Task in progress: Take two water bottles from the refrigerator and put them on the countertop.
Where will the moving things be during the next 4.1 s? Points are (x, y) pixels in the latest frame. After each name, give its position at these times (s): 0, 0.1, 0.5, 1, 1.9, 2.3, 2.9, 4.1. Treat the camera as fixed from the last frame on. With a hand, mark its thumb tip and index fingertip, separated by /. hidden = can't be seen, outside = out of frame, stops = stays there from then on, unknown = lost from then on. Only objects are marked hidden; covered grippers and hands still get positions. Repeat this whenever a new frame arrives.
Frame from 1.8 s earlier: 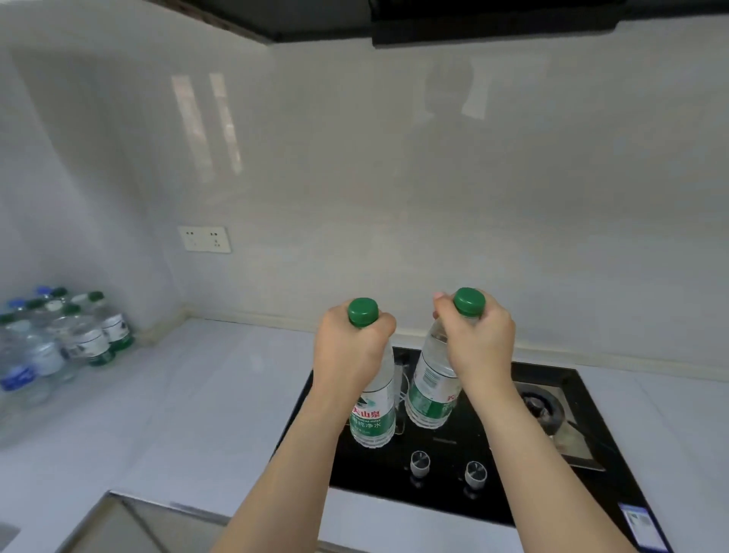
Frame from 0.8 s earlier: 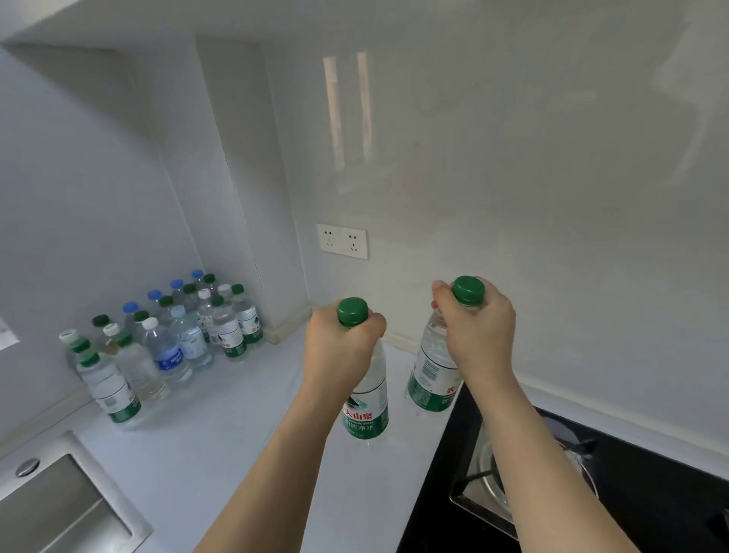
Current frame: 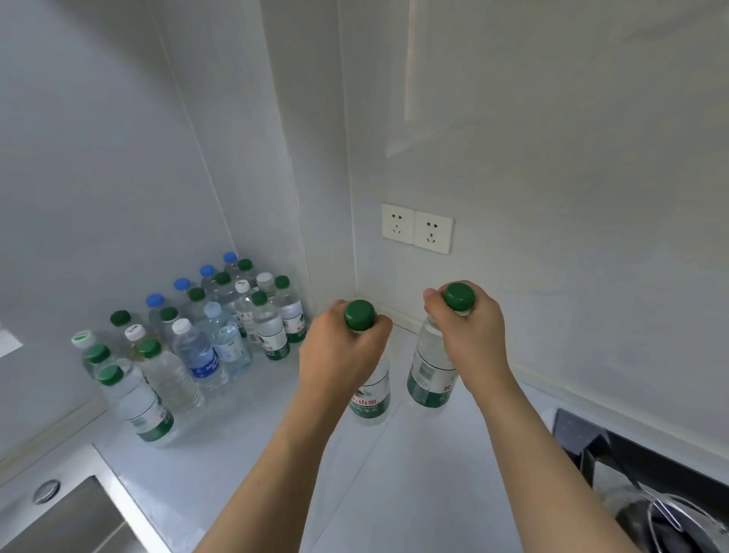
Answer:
green-capped water bottle: (368, 372) (341, 357) (237, 365) (182, 387) (185, 388) (199, 369) (209, 358) hidden
green-capped water bottle: (436, 356) (402, 344) (297, 335) (230, 350) (228, 341) (232, 339) (232, 339) hidden
left hand: (377, 316)/(358, 336) (349, 301)/(336, 321) (243, 314)/(218, 338) (186, 355)/(175, 370) (195, 363)/(190, 361) (209, 346)/(202, 358) (216, 339)/(199, 336) (540, 305)/(546, 273)
right hand: (430, 289)/(436, 304) (394, 282)/(402, 296) (288, 286)/(297, 292) (219, 316)/(229, 315) (217, 326)/(228, 315) (230, 323)/(236, 302) (253, 344)/(259, 320) (602, 351)/(635, 306)

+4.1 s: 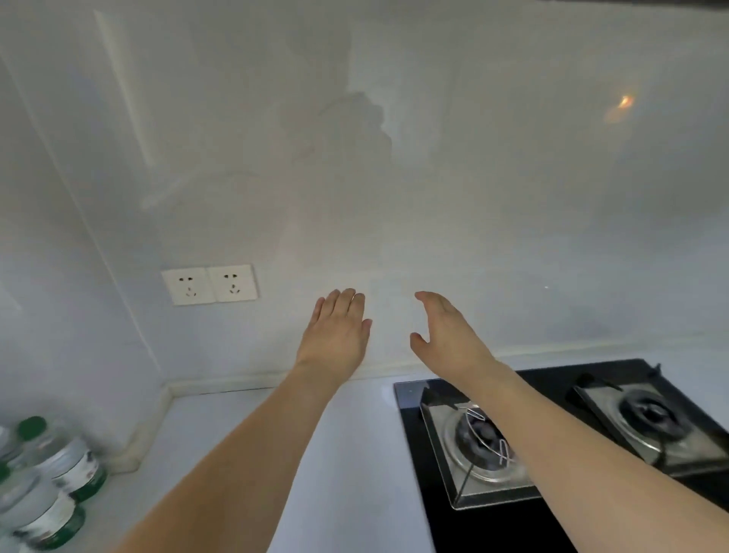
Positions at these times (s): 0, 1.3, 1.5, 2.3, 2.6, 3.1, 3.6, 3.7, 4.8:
left hand: (365, 314)/(358, 287) outside outside unknown
right hand: (416, 331)/(420, 290) outside unknown

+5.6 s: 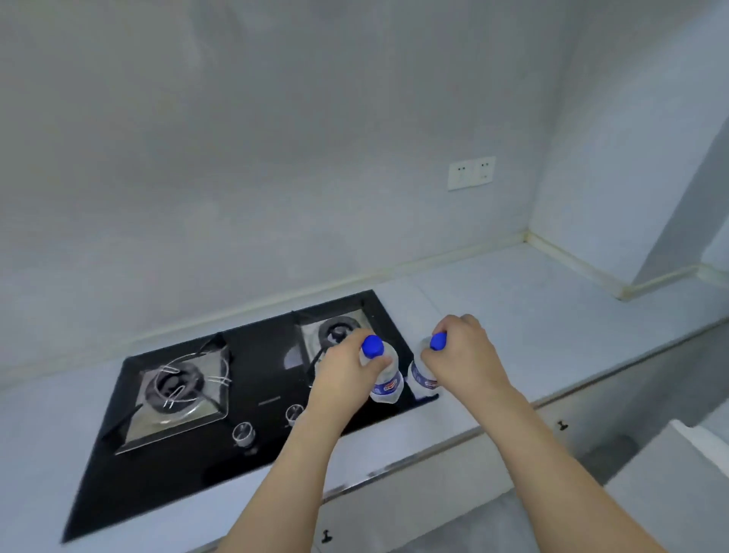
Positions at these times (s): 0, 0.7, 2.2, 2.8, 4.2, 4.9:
small blue-capped water bottle: (383, 372) outside outside outside outside hidden
small blue-capped water bottle: (427, 365) outside outside outside outside hidden
left hand: (385, 352)/(378, 339) outside outside outside outside (12, 378)/(33, 348)
right hand: (433, 344)/(437, 342) outside outside outside outside (47, 394)/(74, 356)

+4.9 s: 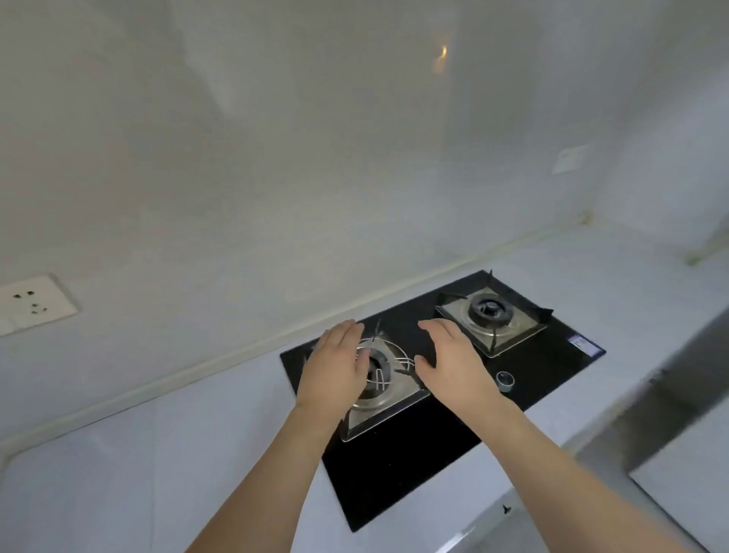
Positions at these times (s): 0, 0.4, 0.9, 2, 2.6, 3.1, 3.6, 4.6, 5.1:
left hand: (364, 345)/(359, 318) (569, 349)/(556, 315) outside outside outside outside outside outside outside
right hand: (417, 356)/(420, 320) (633, 374)/(634, 335) outside outside outside outside outside outside outside

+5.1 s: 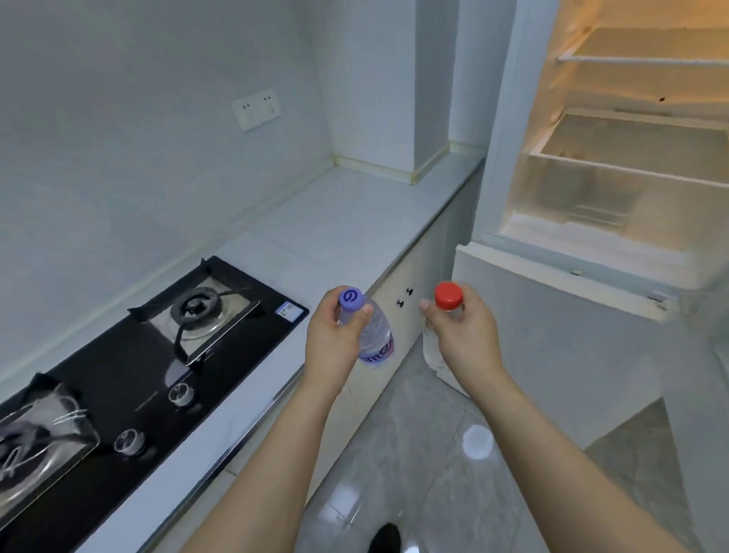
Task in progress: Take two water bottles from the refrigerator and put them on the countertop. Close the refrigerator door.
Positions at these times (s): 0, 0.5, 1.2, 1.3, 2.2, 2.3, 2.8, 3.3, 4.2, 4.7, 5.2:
purple-capped Ganten water bottle: (368, 330) (146, 487) outside outside outside outside outside outside outside outside outside
red-capped clear water bottle: (441, 328) (219, 439) outside outside outside outside outside outside outside stops
left hand: (367, 305)/(365, 293) (120, 465)/(103, 452) outside unknown
right hand: (423, 300)/(432, 296) (178, 419)/(194, 415) outside outside outside outside outside outside outside outside outside

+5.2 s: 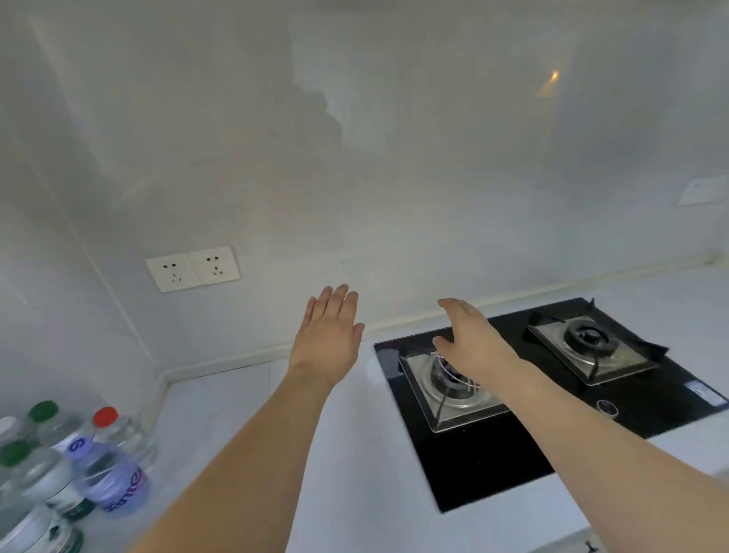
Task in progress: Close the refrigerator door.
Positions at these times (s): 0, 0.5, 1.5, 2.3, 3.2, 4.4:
left hand: (357, 316)/(351, 283) (625, 326)/(612, 285) outside unknown
right hand: (438, 334)/(440, 297) outside outside unknown

